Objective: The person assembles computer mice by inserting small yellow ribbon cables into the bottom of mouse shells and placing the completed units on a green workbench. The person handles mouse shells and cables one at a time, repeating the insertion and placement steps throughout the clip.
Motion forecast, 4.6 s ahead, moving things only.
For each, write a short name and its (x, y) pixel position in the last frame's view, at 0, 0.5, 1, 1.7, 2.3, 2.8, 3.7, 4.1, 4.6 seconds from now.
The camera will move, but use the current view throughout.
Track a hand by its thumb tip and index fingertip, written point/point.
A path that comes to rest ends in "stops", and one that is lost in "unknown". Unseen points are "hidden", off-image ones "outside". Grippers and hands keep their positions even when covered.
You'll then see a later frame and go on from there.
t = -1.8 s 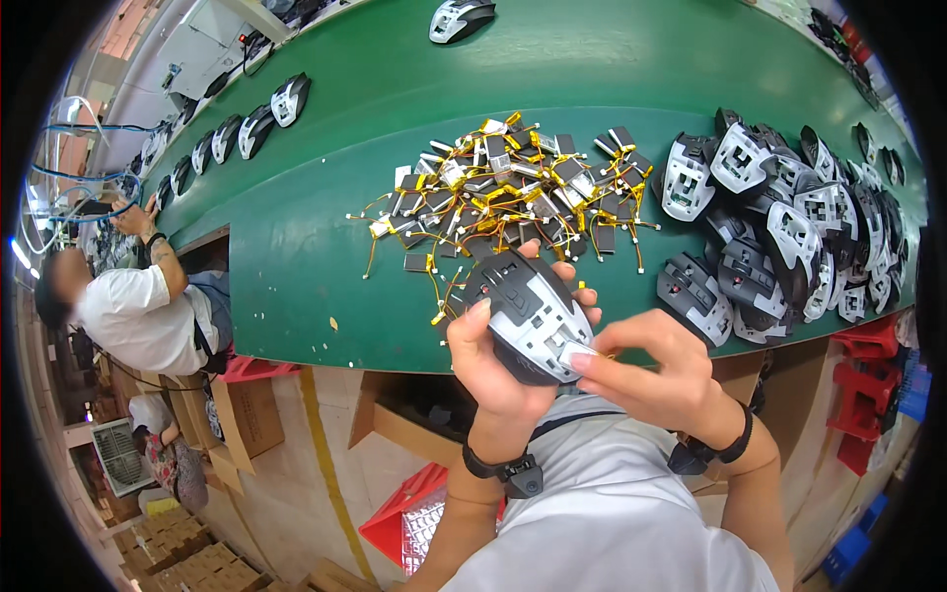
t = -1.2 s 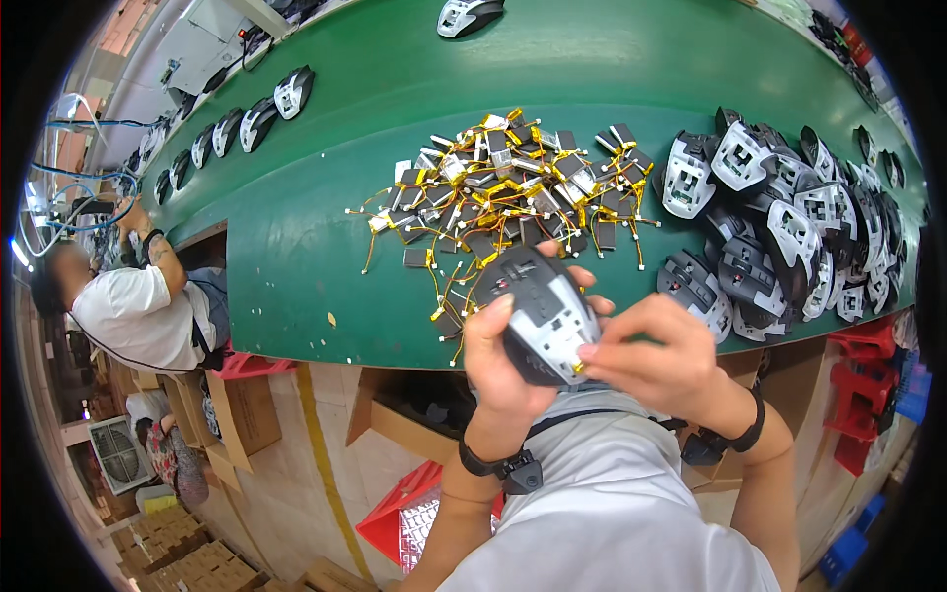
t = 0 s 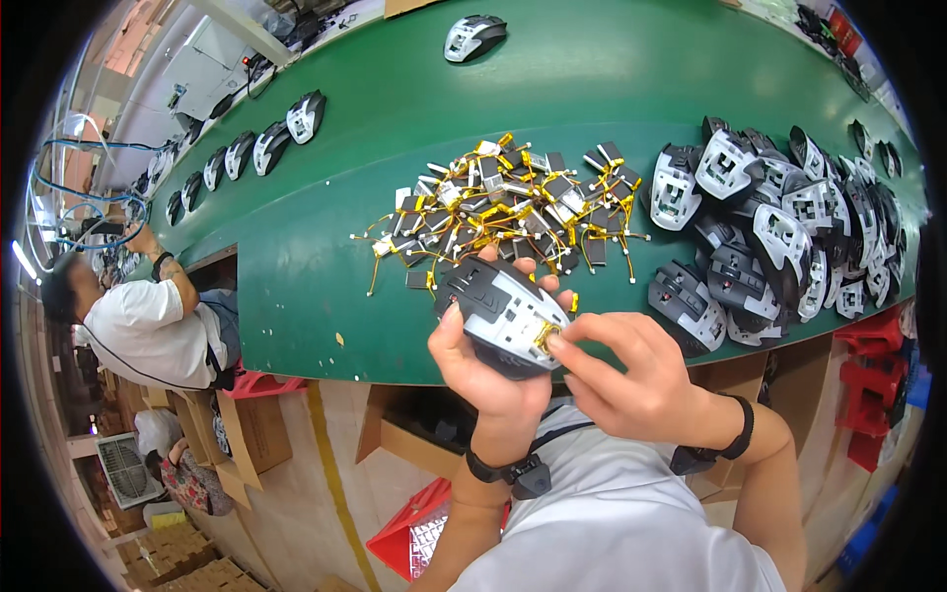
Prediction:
black and silver mouse shell: (503, 317) (501, 303) (590, 85) (626, 80) stops
black and silver mouse shell: (475, 38) (475, 38) (475, 38) (490, 18) (93, 118) (471, 334) (483, 383) (491, 391) (486, 363)
small battery with yellow cable: (546, 339) (544, 334) (605, 102) (618, 92) stops
small battery with yellow cable: hidden hidden (545, 309) (551, 315) (602, 306) (585, 366) (616, 360) (606, 356) (607, 339)
left hand: (448, 309)/(495, 250) (432, 286)/(498, 226) (571, 56)/(571, 66) (527, 50)/(490, 23) (55, 147)/(156, 52) (456, 354)/(488, 284) (495, 465)/(458, 311) (524, 495)/(475, 338) (485, 438)/(471, 299)
right hand: (587, 374)/(566, 345) (604, 365)/(577, 335) (577, 358)/(560, 342) (571, 338)/(573, 324) (607, 306)/(617, 303) (584, 366)/(585, 355) (562, 365)/(581, 359) (558, 367)/(579, 364) (559, 354)/(565, 338)

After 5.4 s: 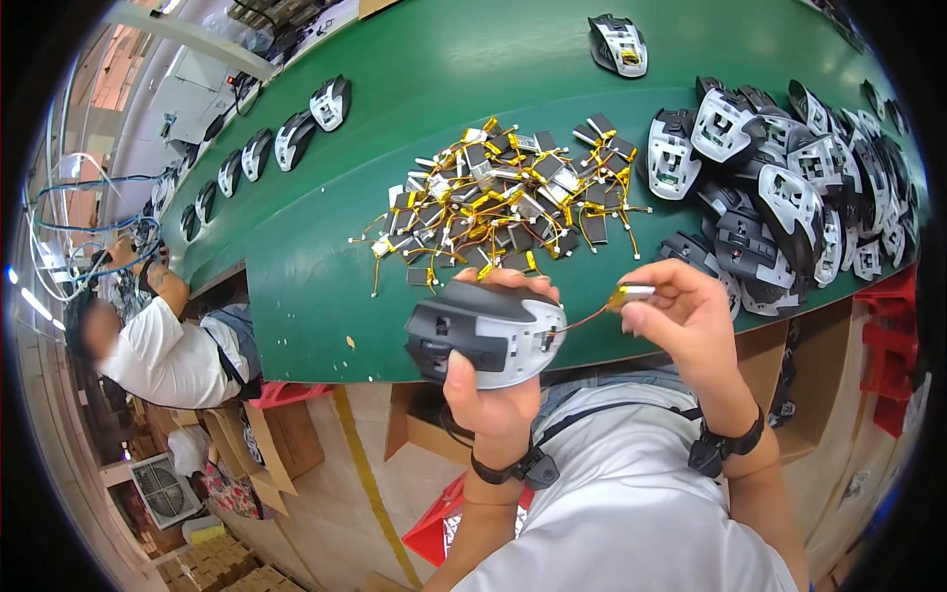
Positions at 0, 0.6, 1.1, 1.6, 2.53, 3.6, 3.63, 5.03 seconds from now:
black and silver mouse shell: (485, 334) (518, 315) (551, 309) (510, 290) (463, 262) (528, 298) (529, 298) (526, 255)
small battery with yellow cable: (632, 293) (568, 343) (588, 332) hidden hidden (584, 336) (581, 332) hidden
left hand: (454, 364)/(472, 268) (465, 302)/(519, 264) (489, 290)/(542, 261) (465, 265)/(521, 244) (409, 276)/(441, 227) (452, 299)/(531, 222) (449, 298)/(528, 222) (503, 293)/(491, 228)
right hand: (625, 317)/(618, 285) (570, 363)/(555, 321) (585, 354)/(573, 328) (593, 370)/(575, 340) (559, 362)/(551, 328) (600, 353)/(606, 330) (604, 355)/(608, 334) (595, 281)/(592, 269)

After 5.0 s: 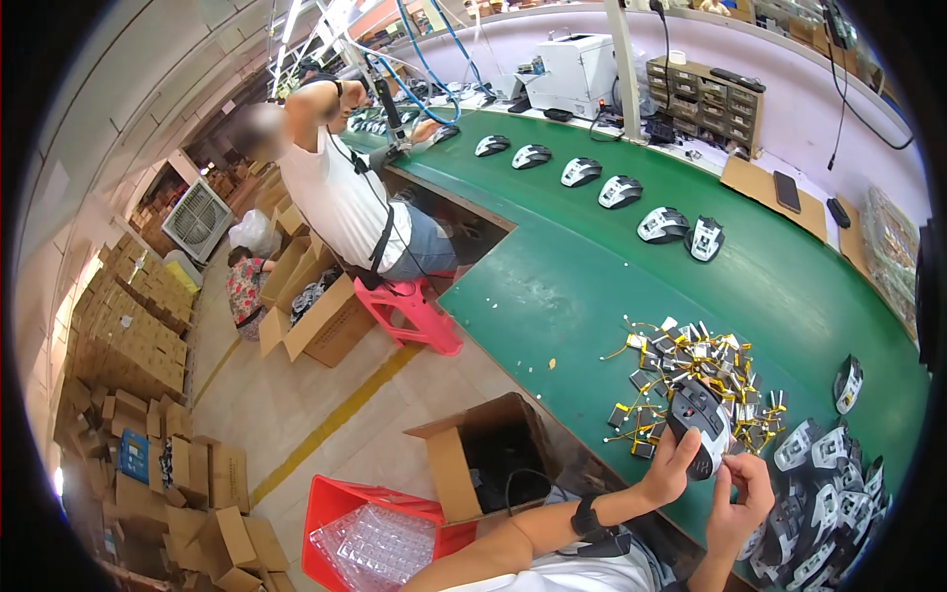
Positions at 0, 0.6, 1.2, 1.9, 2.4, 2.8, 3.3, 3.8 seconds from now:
black and silver mouse shell: (698, 428) (704, 423) (713, 426) (718, 424) (751, 438) (754, 443) (773, 294) (806, 309)
black and silver mouse shell: (706, 238) (706, 238) (706, 238) (706, 238) (706, 238) (706, 238) (706, 238) (739, 250)
small battery with yellow cable: hidden hidden hidden hidden (767, 470) (761, 484) (779, 311) (805, 316)
left hand: (691, 435)/(703, 397) (689, 399)/(724, 408) (698, 395)/(733, 409) (707, 383)/(737, 399) (735, 391)/(763, 411) (736, 367)/(767, 392) (770, 278)/(770, 277) (743, 269)/(722, 228)
right hand: (723, 471)/(731, 463) (726, 466)/(731, 451) (720, 492)/(734, 460) (727, 479)/(742, 452) (729, 504)/(750, 477) (727, 509)/(751, 488) (685, 494)/(709, 470) (690, 472)/(712, 443)

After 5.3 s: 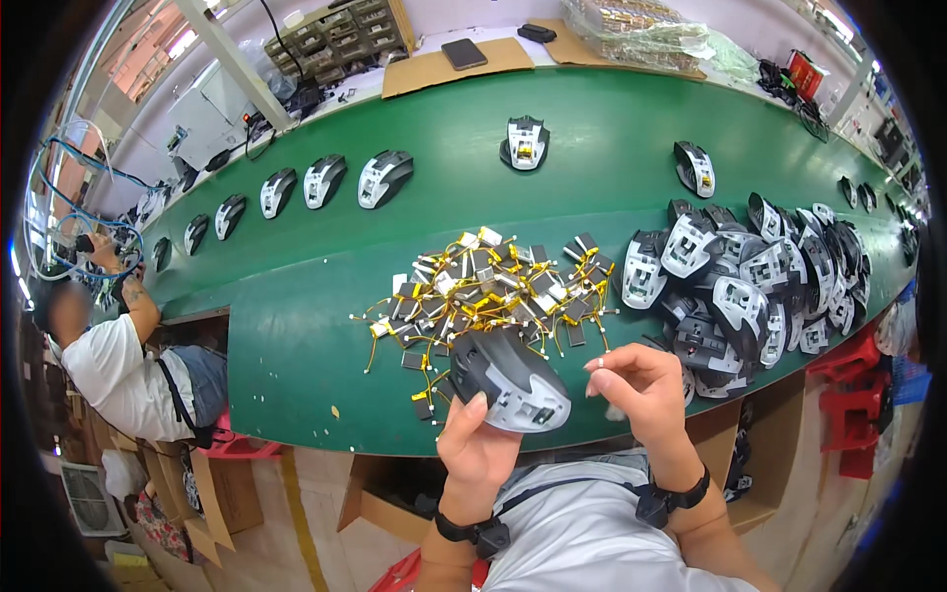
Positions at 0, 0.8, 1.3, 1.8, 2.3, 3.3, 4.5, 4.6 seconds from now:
black and silver mouse shell: (509, 382) (549, 438) (546, 430) (522, 411) (527, 415) (523, 411) (525, 448) (529, 450)
small battery with yellow cable: (610, 388) (636, 412) (630, 411) (581, 445) hidden hidden hidden hidden
left hand: (473, 402)/(495, 352) (569, 463)/(564, 390) (560, 442)/(554, 383) (455, 377)/(522, 333) (458, 374)/(532, 345) (463, 368)/(522, 347) (485, 514)/(519, 393) (494, 511)/(524, 391)
right hand: (596, 377)/(587, 369) (596, 418)/(599, 417) (595, 402)/(606, 393) (587, 442)/(588, 439) (586, 460)/(582, 446) (587, 449)/(587, 438) (566, 469)/(560, 471) (570, 470)/(558, 470)

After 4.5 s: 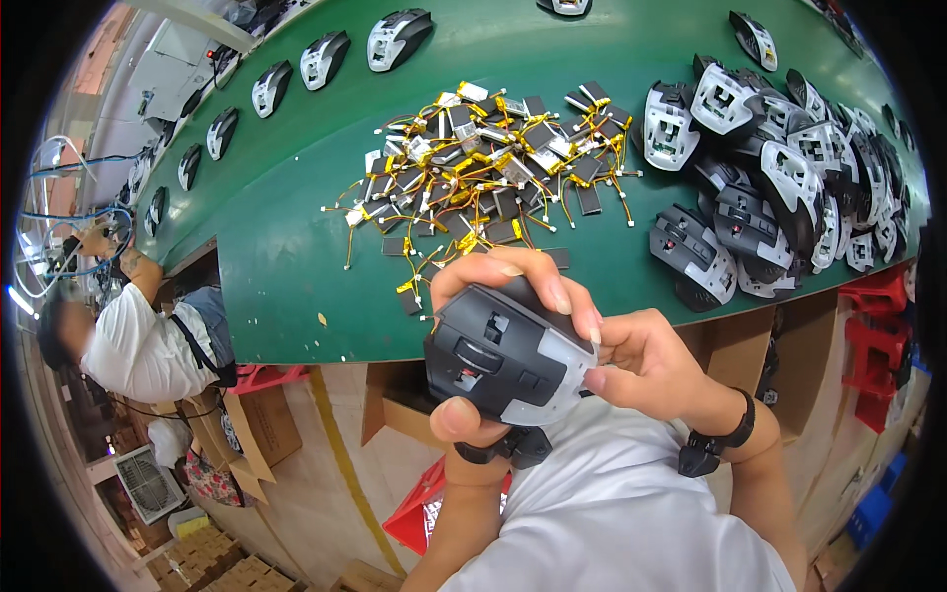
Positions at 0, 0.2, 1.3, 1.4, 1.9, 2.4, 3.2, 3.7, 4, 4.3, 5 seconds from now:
black and silver mouse shell: (511, 357) (516, 360) (519, 300) (516, 301) (525, 309) (531, 313) (491, 304) (503, 296) (493, 137) (577, 27) (587, 32)
black and silver mouse shell: (398, 38) (398, 38) (398, 38) (398, 38) (398, 38) (398, 38) (398, 38) (398, 38) (398, 38) (398, 38) (471, 10)
small battery with yellow cable: hidden hidden (584, 314) (586, 318) (571, 347) (574, 348) (549, 314) (555, 329) (545, 216) (592, 55) (576, 46)
left hand: (451, 454)/(499, 275) (464, 451)/(506, 272) (444, 274)/(507, 216) (438, 277)/(503, 220) (448, 266)/(531, 220) (449, 264)/(535, 223) (404, 281)/(468, 221) (410, 263)/(493, 199) (398, 79)/(514, 67) (551, 8)/(553, 14) (482, 39)/(425, 11)
right hand: (580, 378)/(572, 380) (585, 380)/(570, 379) (576, 335)/(571, 281) (576, 340)/(573, 285) (591, 364)/(587, 337) (615, 361)/(608, 344) (592, 348)/(564, 326) (613, 337)/(595, 318) (587, 325)/(584, 289) (583, 323)/(584, 281) (611, 208)/(621, 191)

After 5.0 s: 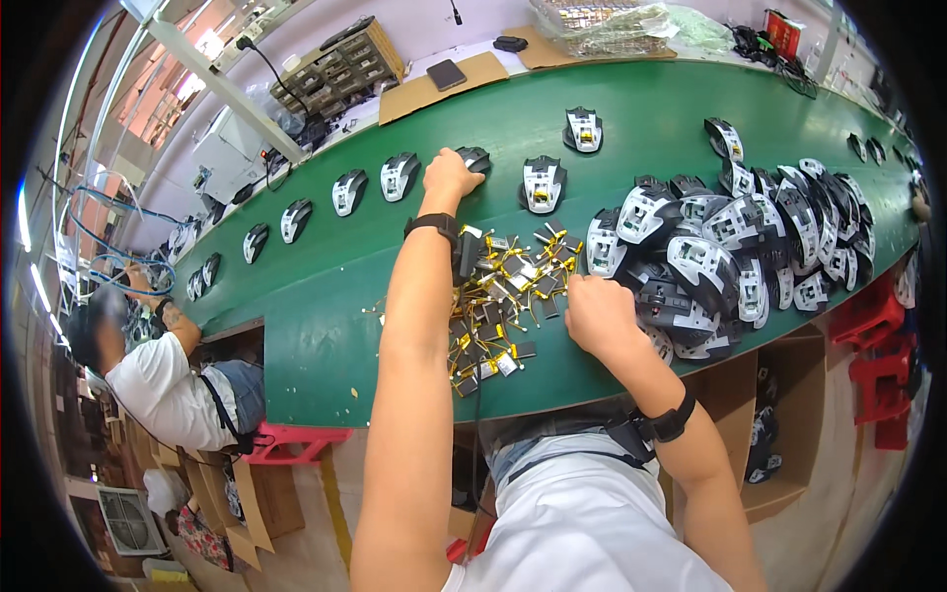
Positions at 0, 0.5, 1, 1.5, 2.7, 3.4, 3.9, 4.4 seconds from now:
black and silver mouse shell: (469, 163) (374, 151) (475, 401) (489, 379) (467, 352) (484, 359) stops
small battery with yellow cable: hidden hidden hidden (585, 312) (551, 365) (539, 375) (571, 363) (570, 362)
left hand: (480, 180)/(438, 155) (381, 162)/(377, 119) (429, 433)/(485, 347) (436, 385)/(500, 338) (472, 363)/(479, 313) (453, 360)/(500, 324) (465, 368)/(506, 325) (450, 370)/(496, 325)
right hand: (574, 309)/(580, 295) (581, 311)/(578, 301) (570, 303)/(567, 297) (566, 267)/(576, 261) (545, 367)/(551, 365) (552, 378)/(543, 367) (558, 366)/(563, 356) (555, 374)/(559, 366)

